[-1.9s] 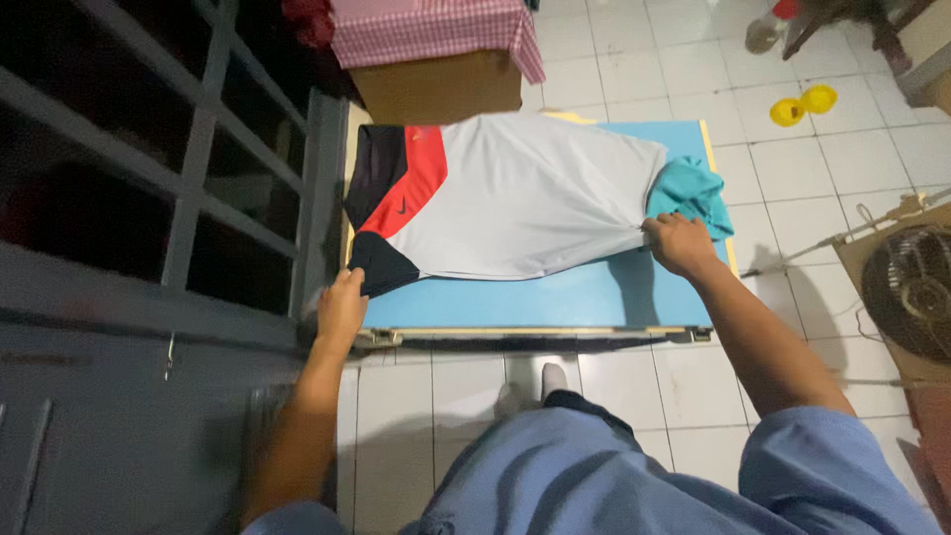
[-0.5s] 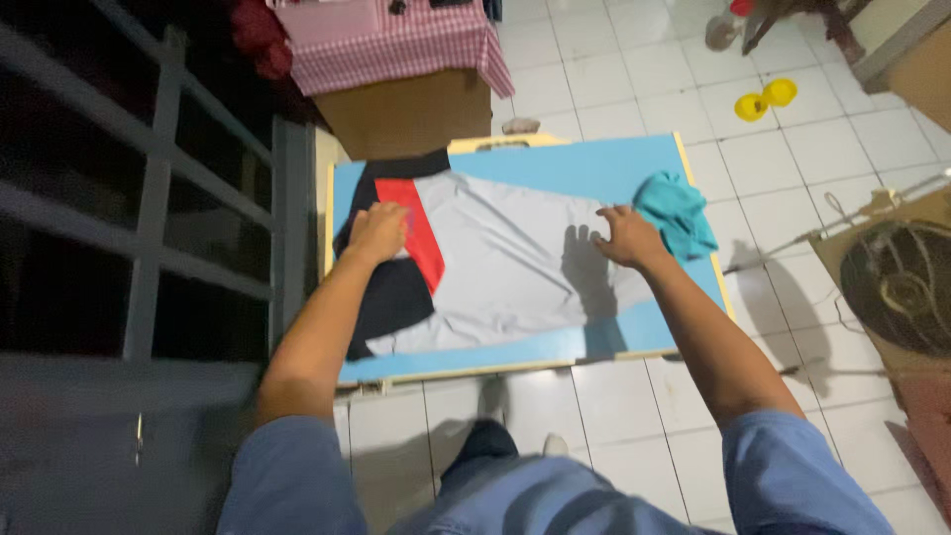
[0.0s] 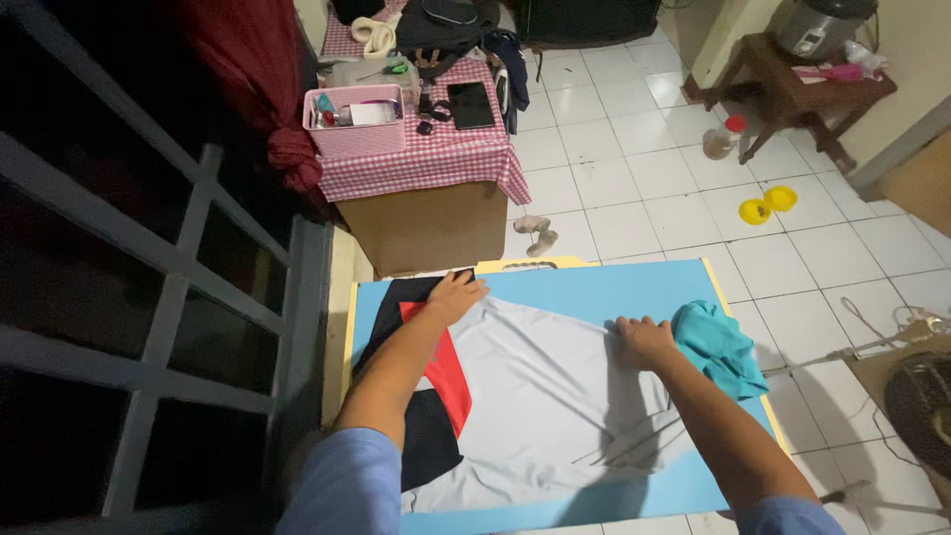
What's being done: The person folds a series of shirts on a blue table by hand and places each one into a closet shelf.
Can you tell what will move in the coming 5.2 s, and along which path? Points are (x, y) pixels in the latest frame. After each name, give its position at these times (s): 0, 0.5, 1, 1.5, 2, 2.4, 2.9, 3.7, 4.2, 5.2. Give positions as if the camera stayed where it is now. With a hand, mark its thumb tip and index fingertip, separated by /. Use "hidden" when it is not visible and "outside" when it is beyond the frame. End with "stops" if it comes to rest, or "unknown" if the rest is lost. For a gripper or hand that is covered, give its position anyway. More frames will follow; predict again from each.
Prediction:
white, black and red shirt: (520, 398) (531, 408) (527, 440) (532, 438) (521, 434) (533, 445) (486, 444) (497, 440) (489, 427) (496, 431)
left hand: (472, 297)/(488, 286) (438, 299)/(437, 288) (390, 374)/(387, 370) (431, 494)/(419, 451) (444, 498)/(428, 459) (446, 503)/(438, 460) (419, 488)/(415, 447) (438, 490)/(431, 463) outside/(504, 486) (491, 433)/(475, 401)
right hand: (618, 353)/(620, 329) (652, 360)/(644, 352) (700, 416)/(698, 406) (682, 456)/(728, 451) (664, 427)/(706, 432) (705, 424)/(725, 416) (589, 431)/(626, 419) (491, 426)/(499, 393) (535, 526)/(506, 471) (506, 426)/(549, 388)

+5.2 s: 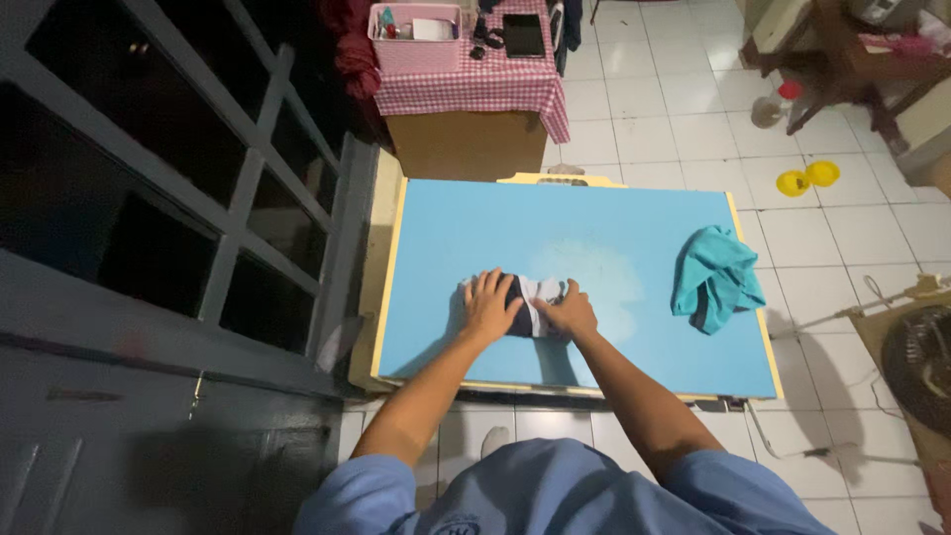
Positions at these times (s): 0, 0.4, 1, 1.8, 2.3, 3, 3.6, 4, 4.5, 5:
white, black and red shirt: (523, 306) (498, 314) (467, 395) outside outside hidden hidden hidden hidden hidden
left hand: (520, 303)/(509, 277) (500, 327)/(491, 331) (464, 396)/(437, 389) outside outside unknown
right hand: (532, 304)/(573, 282) (519, 303)/(535, 307) (497, 385)/(459, 365) outside outside unknown

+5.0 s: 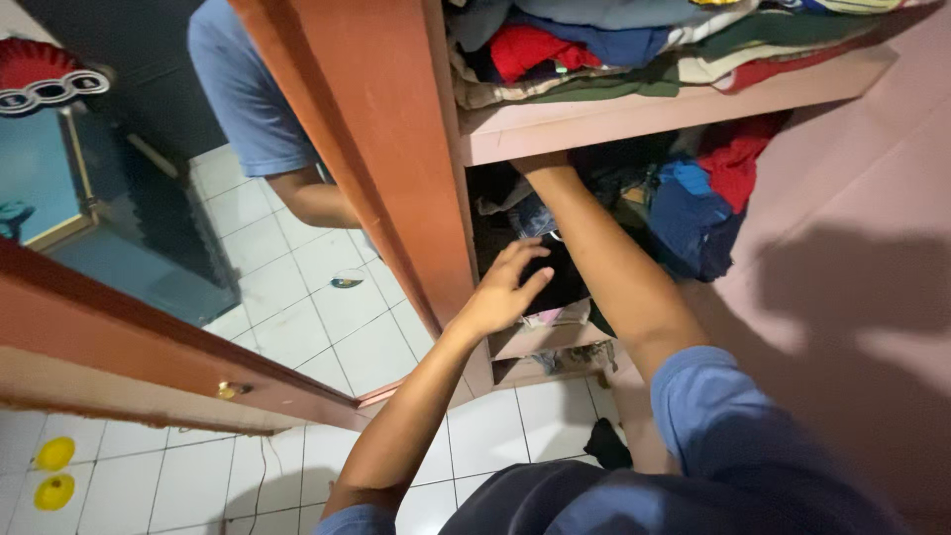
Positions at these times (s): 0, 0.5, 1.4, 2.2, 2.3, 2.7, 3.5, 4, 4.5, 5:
left hand: (548, 274)/(545, 253) (622, 268)/(613, 237) outside outside outside outside outside unknown
right hand: (497, 119)/(505, 106) (640, 264)/(652, 238) outside outside outside outside outside unknown

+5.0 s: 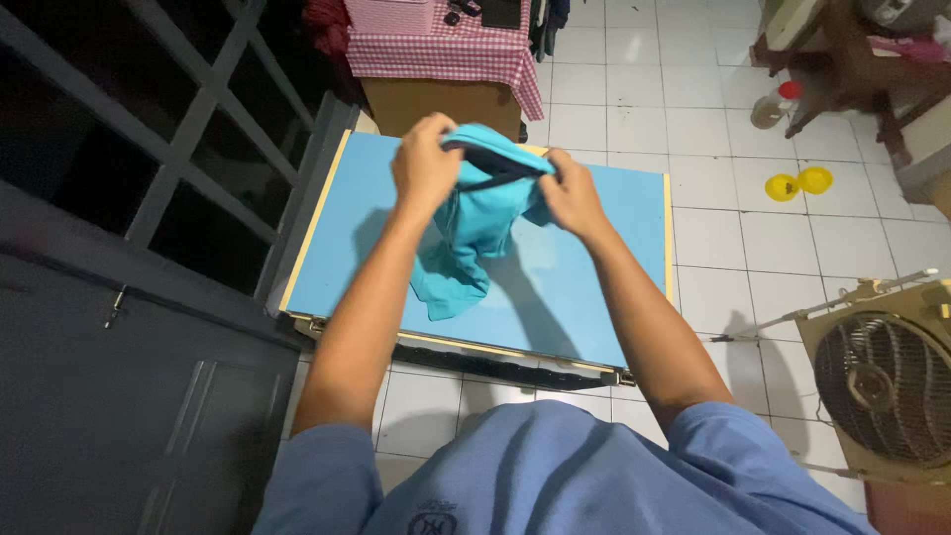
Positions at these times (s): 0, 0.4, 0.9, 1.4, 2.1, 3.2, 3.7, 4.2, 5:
teal shirt with dark trim: (478, 213) (495, 208) (522, 234) (490, 200) (529, 237) (541, 244) (538, 267) (530, 262) (511, 265)
left hand: (455, 141)/(452, 132) (392, 151)/(397, 152) (518, 217)/(505, 175) (450, 117)/(460, 119) (508, 214)/(516, 219) (510, 212)/(511, 215) (513, 200)/(514, 204) (488, 196)/(496, 199) (470, 203)/(467, 203)
right hand: (542, 178)/(539, 172) (598, 147)/(593, 155) (568, 135)/(566, 148) (525, 233)/(522, 229) (541, 162)/(529, 153) (533, 199)/(538, 202) (520, 218)/(528, 225) (542, 208)/(546, 220) (496, 210)/(490, 205)

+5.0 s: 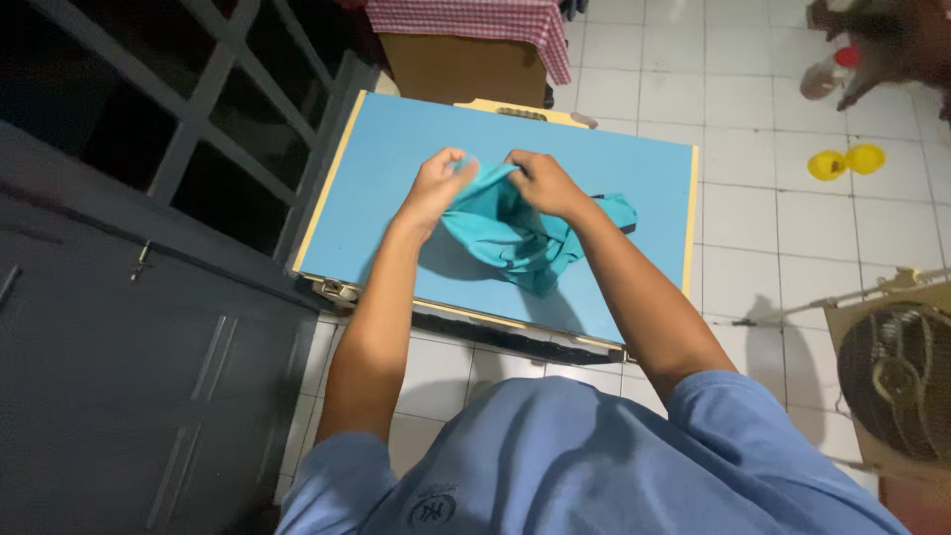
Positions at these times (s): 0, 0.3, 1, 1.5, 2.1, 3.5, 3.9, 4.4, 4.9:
teal shirt with dark trim: (520, 235) (522, 218) (484, 231) (505, 213) (521, 220) (526, 189) (477, 187) (523, 199) (474, 198)
left hand: (479, 168)/(476, 168) (480, 189)/(488, 194) (416, 144)/(421, 151) (504, 182)/(495, 175) (510, 123)/(511, 132) (480, 79)/(484, 85) (422, 81)/(415, 76) (486, 168)/(484, 162) (517, 106)/(500, 118)
right hand: (507, 177)/(502, 171) (503, 129)/(508, 110) (510, 199)/(501, 201) (517, 128)/(522, 147) (558, 154)/(579, 149) (579, 119)/(600, 115) (528, 139)/(521, 150) (560, 100)/(560, 116) (509, 165)/(525, 165)

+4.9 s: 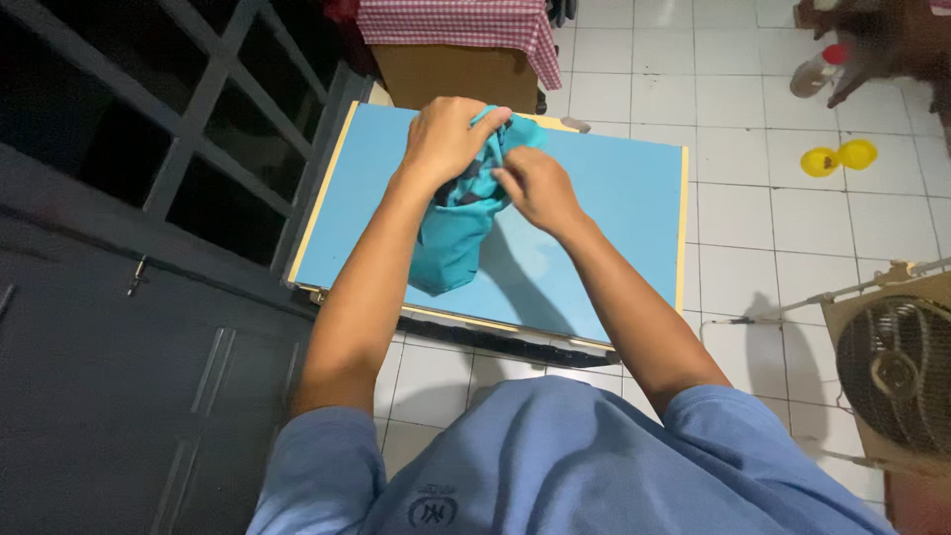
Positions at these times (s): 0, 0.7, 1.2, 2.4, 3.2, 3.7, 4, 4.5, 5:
teal shirt with dark trim: (464, 208) (469, 204) (496, 212) (463, 219) (437, 219) (507, 190) (499, 203) (502, 205) (496, 219)
left hand: (502, 117)/(486, 128) (465, 94)/(448, 93) (484, 174)/(446, 164) (399, 150)/(448, 131) (339, 145)/(412, 116) (375, 143)/(412, 125) (425, 152)/(428, 133) (432, 162)/(435, 140) (417, 180)/(424, 163)
right hand: (497, 174)/(513, 174) (485, 144)/(484, 142) (515, 116)/(496, 123) (489, 216)/(491, 216) (483, 238)/(484, 244) (686, 144)/(674, 152) (593, 256)/(612, 239) (536, 284)/(536, 264) (556, 273)/(576, 263)

